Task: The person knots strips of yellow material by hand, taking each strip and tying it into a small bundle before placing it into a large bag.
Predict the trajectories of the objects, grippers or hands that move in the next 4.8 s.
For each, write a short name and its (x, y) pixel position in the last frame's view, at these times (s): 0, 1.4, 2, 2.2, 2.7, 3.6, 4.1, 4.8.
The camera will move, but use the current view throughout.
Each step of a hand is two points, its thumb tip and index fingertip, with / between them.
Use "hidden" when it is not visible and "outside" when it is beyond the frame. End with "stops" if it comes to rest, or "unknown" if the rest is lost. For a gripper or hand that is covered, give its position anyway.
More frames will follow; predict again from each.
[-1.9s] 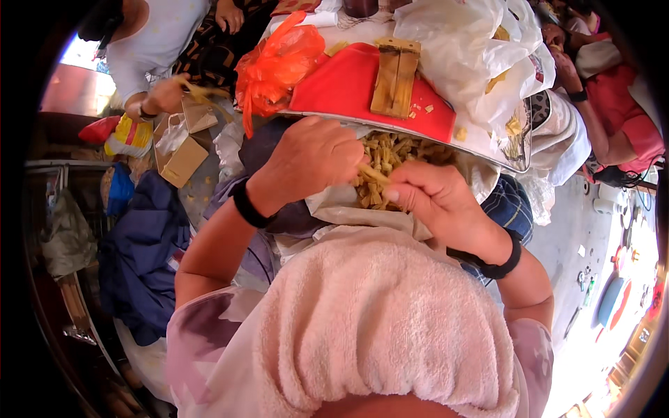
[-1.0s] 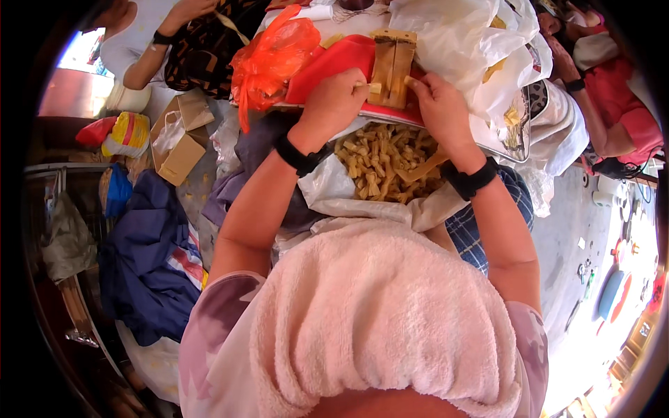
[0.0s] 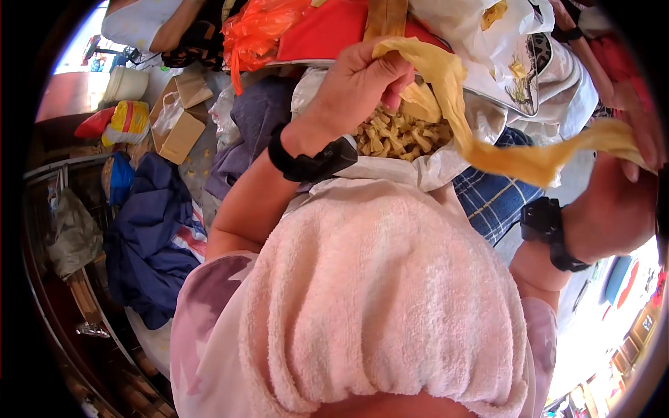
long yellow tofu-skin strip: (465, 141) (382, 97) (380, 82) (382, 74) (398, 69) (375, 97) (381, 40) (400, 36)
left hand: (407, 57)/(414, 77) (359, 72)/(383, 57) (375, 75)/(375, 63) (374, 75)/(372, 68) (396, 80)/(397, 77) (358, 90)/(369, 78) (366, 43)/(374, 41) (358, 44)/(354, 44)

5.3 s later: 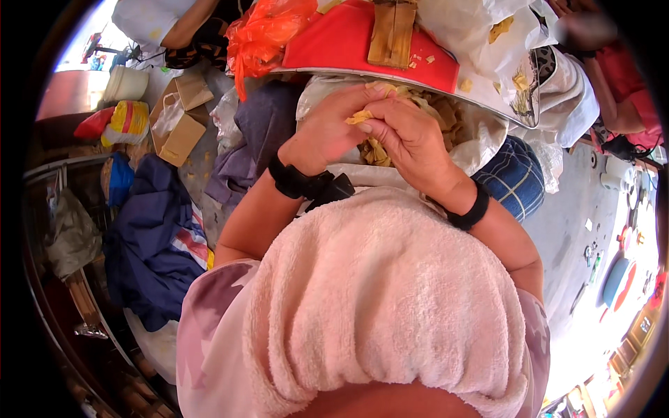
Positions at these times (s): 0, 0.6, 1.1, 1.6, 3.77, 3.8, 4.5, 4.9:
long yellow tofu-skin strip: (361, 117) (386, 102) (390, 91) (411, 105) (394, 103) (391, 102) (393, 37) (408, 45)
left hand: (378, 120)/(391, 90) (371, 96)/(384, 82) (379, 93)/(390, 82) (394, 87)/(396, 78) (381, 102)/(384, 93) (380, 98)/(382, 90) (379, 35)/(381, 36) (369, 46)/(364, 46)
right hand: (368, 125)/(368, 113) (398, 82)/(389, 94) (401, 108)/(400, 92) (423, 109)/(406, 102) (400, 112)/(405, 106) (398, 110)/(402, 104) (411, 37)/(414, 46) (411, 44)/(413, 49)

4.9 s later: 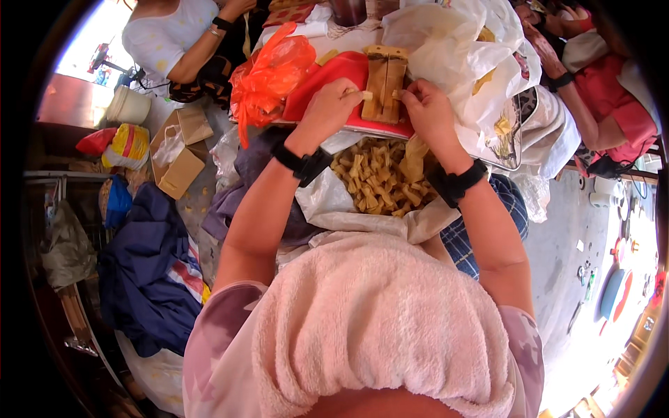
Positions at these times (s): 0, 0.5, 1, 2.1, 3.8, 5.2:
long yellow tofu-skin strip: (398, 94) (367, 162) (378, 167) (384, 150) (386, 182) (396, 96)
left hand: (362, 95)/(357, 95) (368, 135)/(387, 139) (387, 177)/(392, 182) (375, 157)/(387, 147) (374, 176)/(386, 159) (362, 93)/(357, 92)
right hand: (401, 93)/(403, 97) (368, 169)/(370, 155) (372, 151)/(372, 150) (397, 160)/(396, 143) (385, 173)/(391, 178) (403, 91)/(405, 97)

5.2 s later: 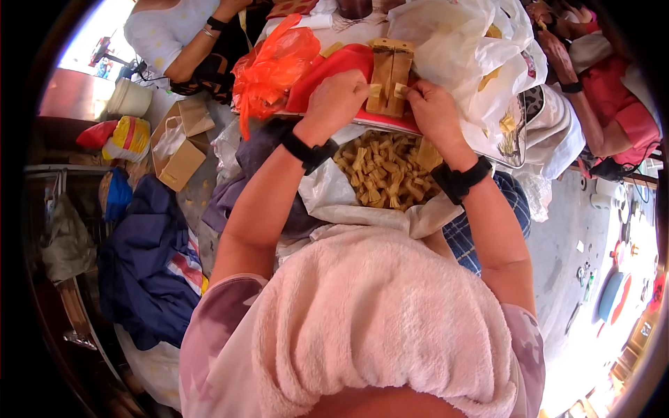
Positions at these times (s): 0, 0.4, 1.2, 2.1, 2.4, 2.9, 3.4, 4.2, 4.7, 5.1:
long yellow tofu-skin strip: (401, 91) (361, 160) (369, 145) (383, 156) (383, 169) (406, 155) (395, 147) (379, 135) (389, 89) (400, 92)
left hand: (367, 87)/(362, 86) (380, 147)/(396, 145) (380, 170)/(383, 176) (375, 160)/(384, 150) (379, 158)/(380, 146) (380, 138)/(380, 131) (403, 198)/(405, 166) (361, 143)/(358, 130) (371, 86)/(373, 84) (371, 86)/(362, 85)
right hand: (408, 86)/(410, 92) (378, 160)/(375, 146) (372, 151)/(377, 146) (398, 170)/(395, 153) (395, 184)/(383, 175) (452, 142)/(420, 157) (395, 181)/(390, 177) (404, 147)/(403, 161) (406, 89)/(407, 104) (411, 88)/(413, 98)

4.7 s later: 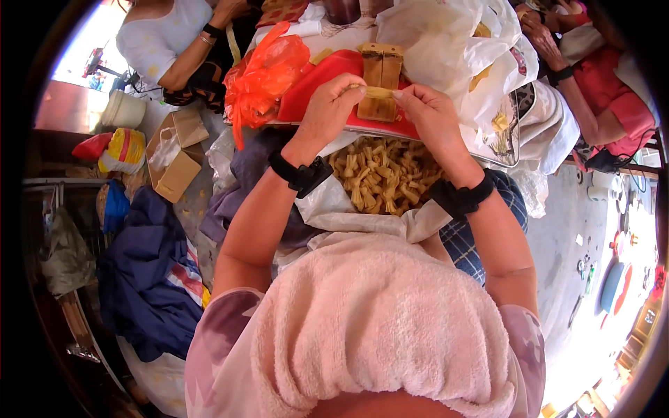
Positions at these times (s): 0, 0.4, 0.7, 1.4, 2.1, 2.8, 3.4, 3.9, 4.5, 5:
long yellow tofu-skin strip: (380, 93) (392, 95) (419, 91) hidden hidden hidden hidden hidden hidden hidden
small yellow tofu-skin knot: hidden (367, 94) (353, 114) (367, 149) hidden hidden hidden hidden hidden hidden
long yellow tofu-skin strip: hidden hidden hidden hidden hidden hidden hidden hidden (383, 139) (435, 155)
left hand: (362, 91)/(365, 89) (363, 90)/(354, 90) (338, 120)/(348, 114) (363, 147)/(375, 139) (371, 227)/(355, 232) (372, 233)/(361, 233) (368, 231)/(358, 232) (367, 231)/(356, 233) (406, 174)/(406, 166) (328, 134)/(338, 139)
right hand: (398, 93)/(399, 107) (403, 91)/(406, 101) (430, 109)/(434, 97) (484, 87)/(472, 74) (419, 166)/(416, 155) (386, 213)/(385, 205) (351, 202)/(340, 188) (406, 173)/(398, 167) (420, 140)/(402, 136) (628, 169)/(604, 164)

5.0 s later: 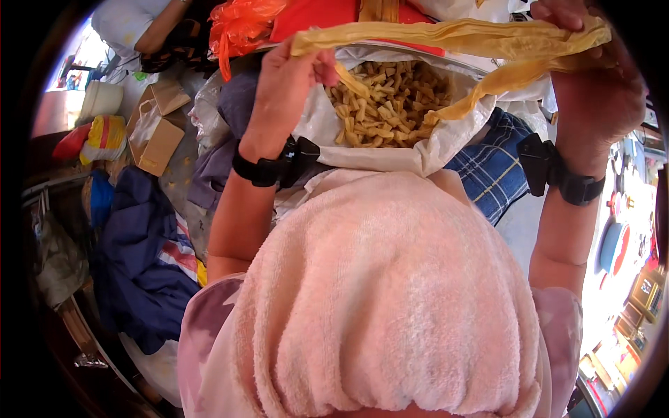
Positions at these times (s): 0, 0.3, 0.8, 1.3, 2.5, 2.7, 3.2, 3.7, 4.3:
long yellow tofu-skin strip: (460, 38) (260, 94) outside (385, 37) (381, 68) (366, 87) (389, 61) (401, 81) (433, 65)
left hand: (328, 48)/(338, 55) outside (339, 87)/(355, 73) (351, 57)/(348, 66) (362, 65)/(379, 81) (357, 54)/(379, 64) (394, 80)/(405, 90) (408, 87)/(410, 40) (429, 72)/(433, 59)

